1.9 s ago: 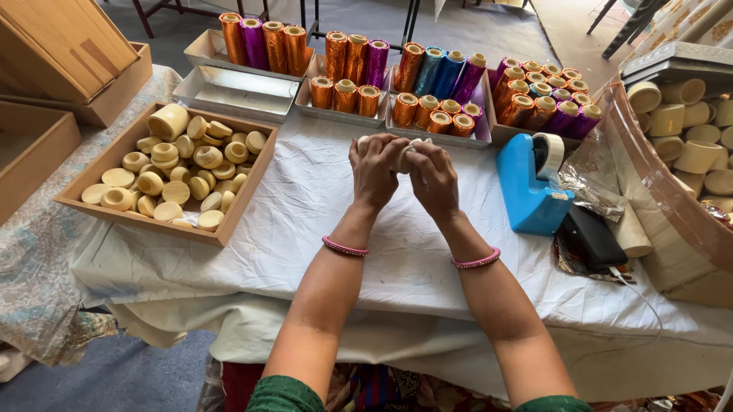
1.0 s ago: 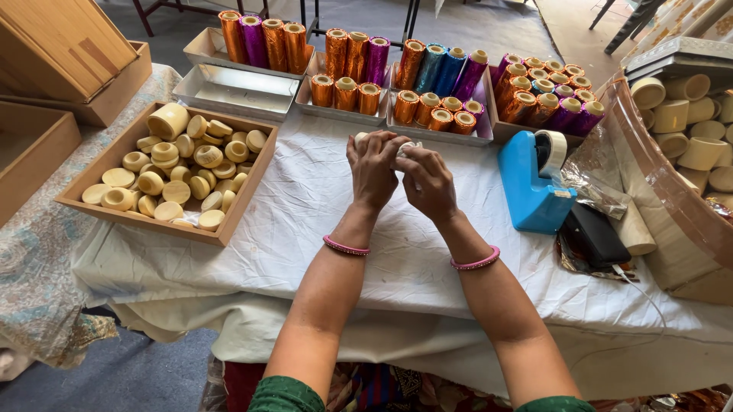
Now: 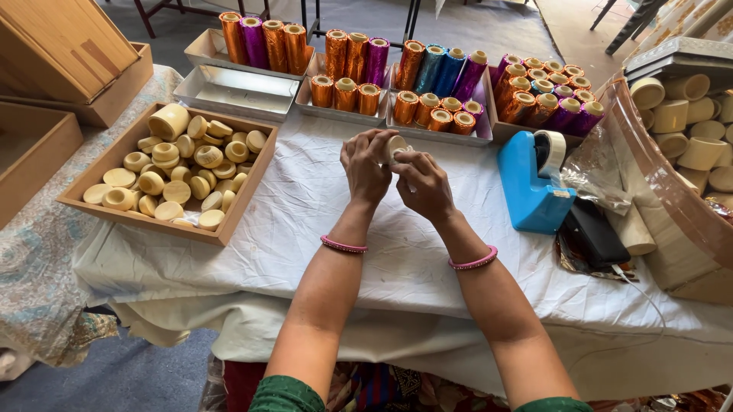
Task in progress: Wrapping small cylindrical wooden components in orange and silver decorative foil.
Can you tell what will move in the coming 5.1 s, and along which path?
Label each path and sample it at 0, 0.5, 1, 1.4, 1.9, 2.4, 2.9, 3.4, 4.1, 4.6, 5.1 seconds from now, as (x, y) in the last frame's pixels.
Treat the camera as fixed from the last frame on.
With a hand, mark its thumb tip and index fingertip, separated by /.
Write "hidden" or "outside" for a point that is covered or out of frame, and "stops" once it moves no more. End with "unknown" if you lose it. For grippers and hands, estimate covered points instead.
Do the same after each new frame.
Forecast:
pale wooden cylinder: (387, 148) (394, 152) (394, 147) (384, 146) (380, 144) (382, 144) (384, 145) (385, 148) (401, 162) (397, 156) (395, 161)
small white cloth: (404, 154) (414, 147) (414, 145) (397, 159) (386, 161) (383, 164) (384, 166) (383, 167) (421, 140) (416, 146) (410, 153)
left hand: (395, 152)/(395, 132) (400, 159)/(405, 138) (404, 159)/(400, 129) (374, 132)/(372, 124) (365, 131)/(369, 130) (364, 131)/(370, 130) (367, 133)/(372, 129) (367, 133)/(377, 133) (403, 150)/(406, 145) (387, 140)/(398, 142) (388, 142)/(396, 136)
right hand: (400, 173)/(394, 167) (414, 162)/(410, 152) (416, 157)/(414, 145) (393, 175)/(388, 170) (387, 181)/(377, 176) (386, 182)/(376, 177) (388, 184)/(374, 179) (385, 184)/(373, 179) (422, 157)/(414, 143) (415, 158)/(409, 150) (411, 164)/(404, 160)

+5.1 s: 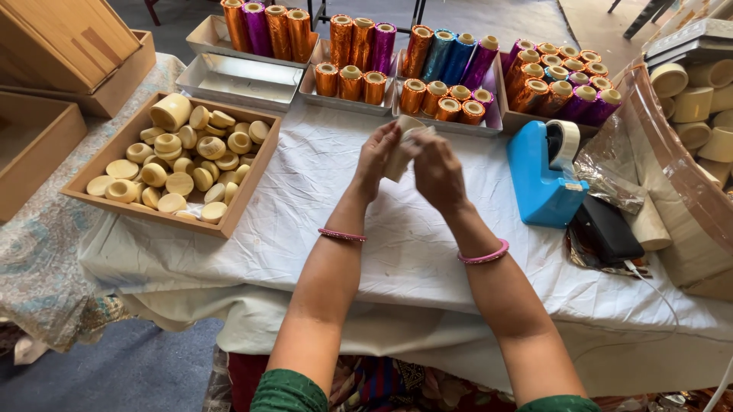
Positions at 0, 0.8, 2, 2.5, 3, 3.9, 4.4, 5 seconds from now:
pale wooden cylinder: (401, 149) (391, 137) (395, 139) (388, 135) (380, 131) (397, 138) (395, 140) (386, 137)
small white cloth: (416, 140) (389, 160) (401, 144) (392, 151) (389, 151) (406, 141) (402, 142) (394, 151)
left hand: (394, 128)/(402, 122) (374, 122)/(383, 120) (378, 124)/(390, 122) (367, 118)/(385, 119) (360, 118)/(375, 115) (380, 123)/(393, 118) (377, 124)/(387, 120) (368, 125)/(380, 119)
right hand: (417, 152)/(410, 147) (395, 173)/(380, 169) (402, 159)/(393, 155) (398, 164)/(384, 158) (391, 165)/(382, 158) (407, 155)/(401, 146) (405, 159)/(396, 149) (399, 164)/(387, 159)

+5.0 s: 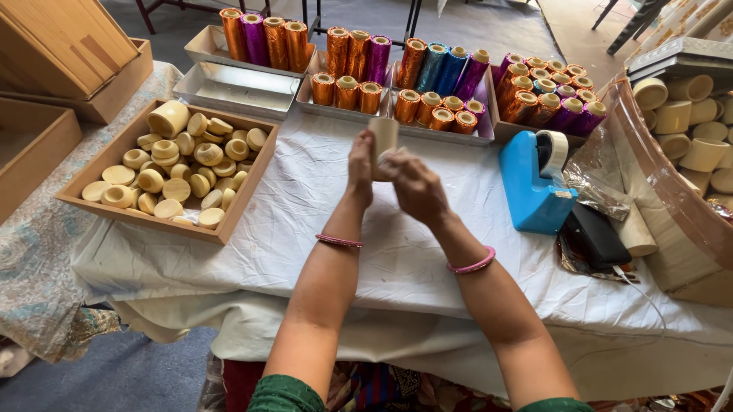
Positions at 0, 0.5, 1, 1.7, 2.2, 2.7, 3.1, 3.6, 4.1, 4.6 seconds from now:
pale wooden cylinder: (383, 147) (390, 153) (401, 163) (400, 165) (386, 154) (371, 146) (397, 164) (399, 166) (389, 161) (371, 146)
small white cloth: (391, 160) (399, 150) (435, 160) (423, 150) (394, 152) (377, 168) (417, 145) (423, 145) (401, 149) (374, 168)
left hand: (365, 135)/(376, 130) (374, 134)/(384, 133) (399, 142)/(406, 141) (403, 148)/(405, 141) (374, 137)/(380, 132) (359, 132)/(369, 132) (387, 144)/(397, 131) (398, 148)/(402, 136) (385, 142)/(392, 135) (355, 132)/(363, 129)
right hand: (395, 172)/(384, 167) (401, 166)/(394, 156) (441, 142)/(437, 130) (417, 155)/(415, 142) (390, 172)/(383, 163) (380, 185)/(369, 178) (421, 150)/(419, 135) (420, 156)/(416, 139) (400, 169)/(387, 162) (382, 184)/(366, 181)

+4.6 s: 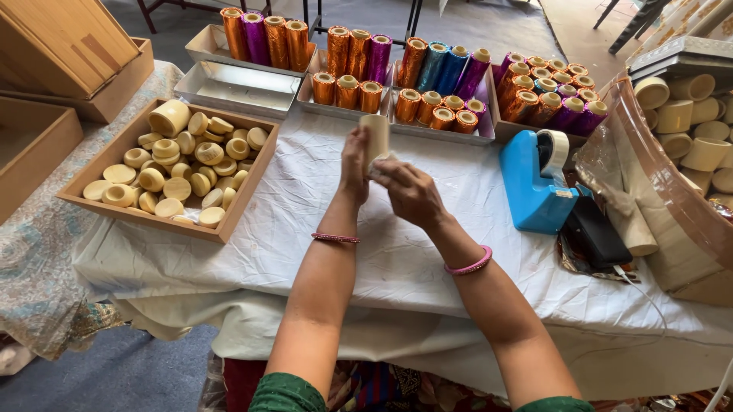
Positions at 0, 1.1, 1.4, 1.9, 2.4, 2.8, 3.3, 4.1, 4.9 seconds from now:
pale wooden cylinder: (376, 143) (387, 152) (388, 158) (378, 146) (385, 156) (392, 166) (381, 151) (392, 157) (395, 161)
small white cloth: (379, 165) (395, 153) (399, 150) (379, 169) (393, 164) (413, 152) (384, 163) (401, 153) (409, 142)
left hand: (360, 129)/(368, 126) (373, 133)/(380, 131) (383, 138)/(388, 136) (361, 131)/(370, 131) (374, 139)/(380, 133) (393, 147)/(396, 141) (370, 132)/(374, 127) (382, 135)/(391, 125) (387, 136)/(403, 138)
right hand: (387, 181)/(371, 178) (406, 164)/(398, 156) (399, 170)/(392, 163) (384, 184)/(371, 178) (401, 175)/(390, 167) (419, 152)/(411, 140) (386, 180)/(376, 175) (398, 166)/(386, 156) (403, 160)/(397, 147)

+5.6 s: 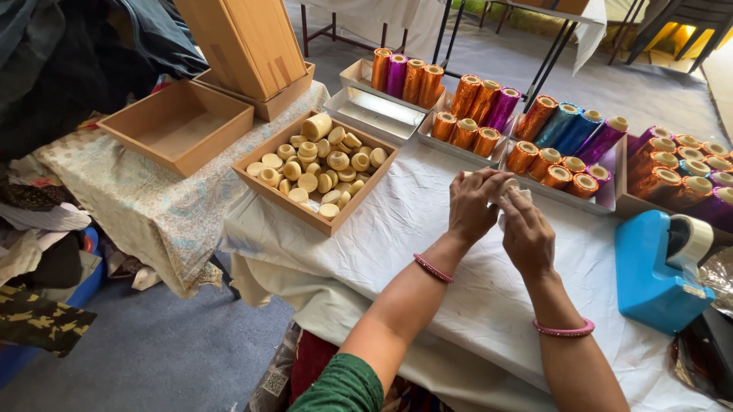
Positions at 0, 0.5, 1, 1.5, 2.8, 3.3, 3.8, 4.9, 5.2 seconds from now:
pale wooden cylinder: (495, 189) (498, 193) (489, 190) (492, 192) (492, 190) (492, 189) (489, 189) (492, 190) (478, 187)
small white cloth: (512, 204) (522, 199) (504, 202) (509, 201) (509, 203) (516, 198) (512, 204) (530, 204) (516, 207)
left hand: (506, 197)/(510, 172) (501, 205)/(518, 185) (497, 199)/(505, 180) (499, 202)/(512, 184) (502, 201)/(510, 180) (498, 202)/(511, 179) (494, 202)/(506, 177) (510, 204)/(494, 169) (472, 171)/(463, 174)
right hand: (509, 208)/(505, 196) (521, 203)/(520, 197) (503, 213)/(501, 204) (501, 213)/(501, 204) (503, 220)/(498, 213) (512, 212)/(512, 201) (504, 217)/(503, 208) (532, 210)/(527, 191) (523, 216)/(524, 192)

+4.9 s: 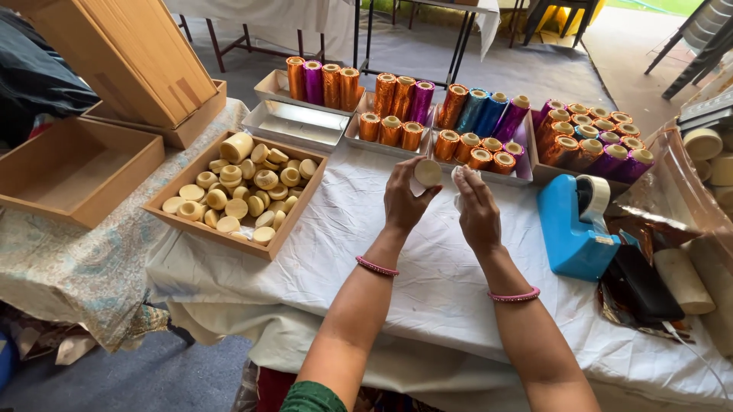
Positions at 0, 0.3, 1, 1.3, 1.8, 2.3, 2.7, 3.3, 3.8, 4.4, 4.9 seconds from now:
pale wooden cylinder: (425, 175) (414, 174) (440, 187) (438, 181) (421, 170) (436, 183) (432, 186) (435, 182) (436, 178) (440, 183) (434, 176)
small white cloth: (460, 183) (448, 188) (466, 199) (467, 207) (465, 198) (451, 186) (449, 189) (443, 186) (450, 183) (453, 184) (437, 195)
left hand: (443, 186)/(423, 156) (405, 160)/(398, 164) (437, 174)/(430, 174) (443, 188)/(421, 163) (440, 179)/(415, 157) (442, 191)/(445, 167) (444, 196)/(447, 171) (442, 188)/(441, 163) (444, 190)/(441, 162) (447, 191)/(446, 165) (435, 183)/(436, 160)
right hand: (464, 188)/(456, 171) (456, 196)/(452, 173) (467, 192)/(466, 176) (474, 187)/(481, 180) (462, 191)/(464, 176) (449, 195)/(445, 193) (453, 195)/(450, 184) (448, 194)/(442, 185) (450, 192)/(446, 185) (454, 190)/(450, 183) (440, 199)/(438, 193)

